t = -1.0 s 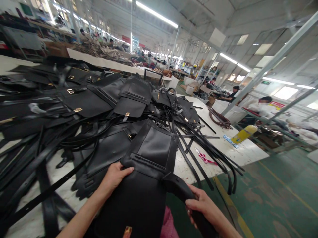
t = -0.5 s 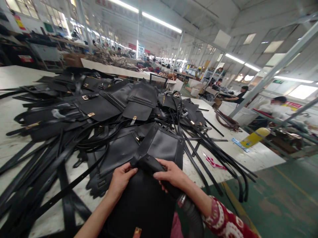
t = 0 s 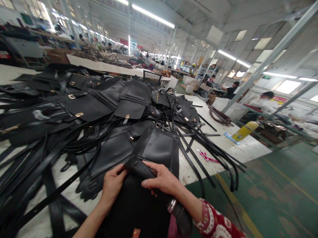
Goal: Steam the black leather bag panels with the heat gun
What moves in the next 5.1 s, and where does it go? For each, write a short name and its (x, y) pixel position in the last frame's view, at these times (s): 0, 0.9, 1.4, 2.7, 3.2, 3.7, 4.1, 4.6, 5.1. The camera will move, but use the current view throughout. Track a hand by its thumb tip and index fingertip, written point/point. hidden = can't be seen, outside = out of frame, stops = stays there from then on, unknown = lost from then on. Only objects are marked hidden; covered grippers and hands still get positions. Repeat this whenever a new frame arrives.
black heat gun with hose: (155, 182) (178, 189) (168, 187) (152, 185) (132, 186) (134, 188) stops
black leather bag panel: (144, 180) (124, 168) (123, 169) (128, 170) stops
pink thread snips: (205, 156) (205, 156) (205, 156) (205, 156) (202, 150) (156, 175) (155, 175) (153, 178) (154, 173)
left hand: (131, 168)/(130, 166) (141, 177)/(145, 176) (142, 177)/(142, 180) unknown
right hand: (141, 187)/(137, 166) (169, 192)/(165, 167) (158, 187)/(155, 163) (163, 189)/(161, 165) (201, 152)/(200, 149) (157, 177)/(154, 169) (155, 176)/(152, 169) (154, 175)/(150, 170) (156, 173)/(152, 169)

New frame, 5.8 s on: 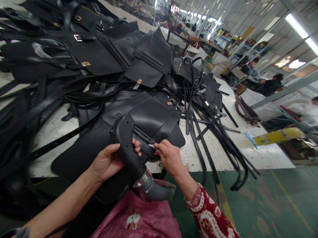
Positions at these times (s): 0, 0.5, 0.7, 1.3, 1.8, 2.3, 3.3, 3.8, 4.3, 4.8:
pink thread snips: (157, 150) (157, 149) (156, 148) (159, 143) (156, 148) (165, 151) (166, 158) (165, 157) (157, 150) (156, 150)
right hand: (158, 149)/(153, 147) (158, 150)/(155, 145) (157, 149)/(153, 145) (159, 145)/(157, 142) (156, 150)/(155, 148) (165, 154)/(164, 151) (164, 159)/(161, 157) (164, 159)/(161, 157) (158, 153)/(155, 150) (156, 152)/(154, 151)

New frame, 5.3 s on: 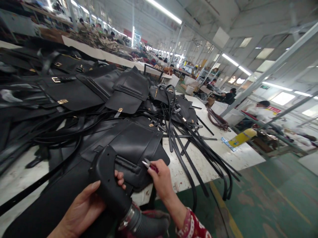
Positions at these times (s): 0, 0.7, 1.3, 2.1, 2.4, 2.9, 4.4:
black heat gun with hose: (113, 195) (121, 193) (167, 197) (150, 169) (170, 199) (139, 180) (136, 172)
black leather bag panel: (104, 169) (104, 169) (104, 169) (104, 169) (104, 169) (104, 180) (109, 183)
pink thread snips: (152, 167) (197, 159) stops
left hand: (104, 180)/(115, 173) (115, 184)/(128, 175) (121, 175)/(120, 157) (118, 175)/(117, 154) (119, 176)/(120, 159) (99, 168)/(99, 154) (104, 158)/(105, 160)
right hand: (153, 169)/(151, 166) (150, 196)/(153, 166) (154, 205)/(146, 187) (137, 168)/(138, 154) (154, 203)/(148, 185) (124, 179)/(126, 159) (123, 173)/(131, 153)

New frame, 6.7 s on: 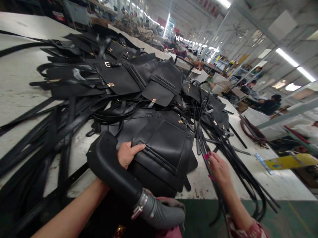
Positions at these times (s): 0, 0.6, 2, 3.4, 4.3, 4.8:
black leather bag panel: (153, 169) (148, 167) (147, 167) (146, 167) (146, 168) (149, 167)
pink thread snips: (209, 161) (157, 156) (154, 156) (154, 158) (158, 168) (153, 162)
left hand: (146, 145)/(143, 148) (145, 143)/(142, 148) (138, 141)/(138, 151) (140, 142)/(141, 142) (141, 144)/(141, 140) (142, 146)/(142, 140)
right hand: (209, 157)/(205, 152) (159, 159)/(157, 159) (153, 159)/(153, 160) (154, 159)/(152, 157) (159, 166)/(157, 157) (153, 166)/(151, 155)

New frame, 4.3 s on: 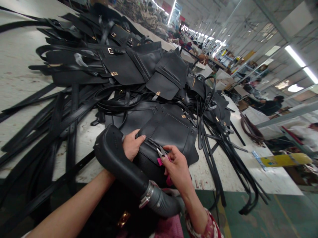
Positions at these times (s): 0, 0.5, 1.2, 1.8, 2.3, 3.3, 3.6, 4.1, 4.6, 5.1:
black heat gun with hose: (127, 173) (122, 171) (117, 170) (118, 169) (118, 169) (120, 170) (120, 171) (117, 173) stops
black leather bag panel: (151, 159) (153, 158) (154, 152) (155, 152) (156, 153) (155, 153) stops
pink thread snips: (163, 159) (159, 153) (159, 149) (162, 150) (158, 148) (159, 149) (162, 154) (167, 162) (166, 159) (166, 163)
left hand: (146, 136)/(146, 132) (148, 137)/(147, 132) (149, 135)/(148, 133) (151, 138)/(148, 137) (151, 138)/(149, 135) (151, 139)/(148, 138) stops
right hand: (164, 157)/(162, 149) (158, 157)/(156, 147) (160, 151)/(155, 144) (162, 152)/(159, 144) (162, 152)/(157, 148) (161, 150)/(157, 149) (161, 158)/(159, 152) (160, 155)/(159, 157) (158, 153)/(158, 155) (159, 157)/(159, 159)

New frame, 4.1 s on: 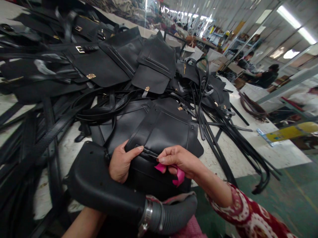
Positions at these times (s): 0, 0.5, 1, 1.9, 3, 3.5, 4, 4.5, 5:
black heat gun with hose: (110, 197) (111, 196) (112, 196) (110, 199) (120, 204) (116, 214) (120, 205) (123, 206) (123, 204)
black leather bag panel: (152, 163) (152, 163) (152, 162) (152, 164) (158, 168) (158, 169) (159, 168) (161, 170) (157, 170)
pink thread snips: (168, 168) (167, 165) (167, 169) (164, 177) (172, 174) (172, 175) (170, 165) (160, 164) (175, 171)
right hand: (159, 162)/(159, 163) (157, 160)/(158, 162) (158, 164)/(159, 166) (155, 167)/(158, 167) (163, 170)/(165, 169) (161, 170)/(165, 171) (167, 170)/(168, 168) (160, 171)/(160, 167) (177, 174)/(178, 170)

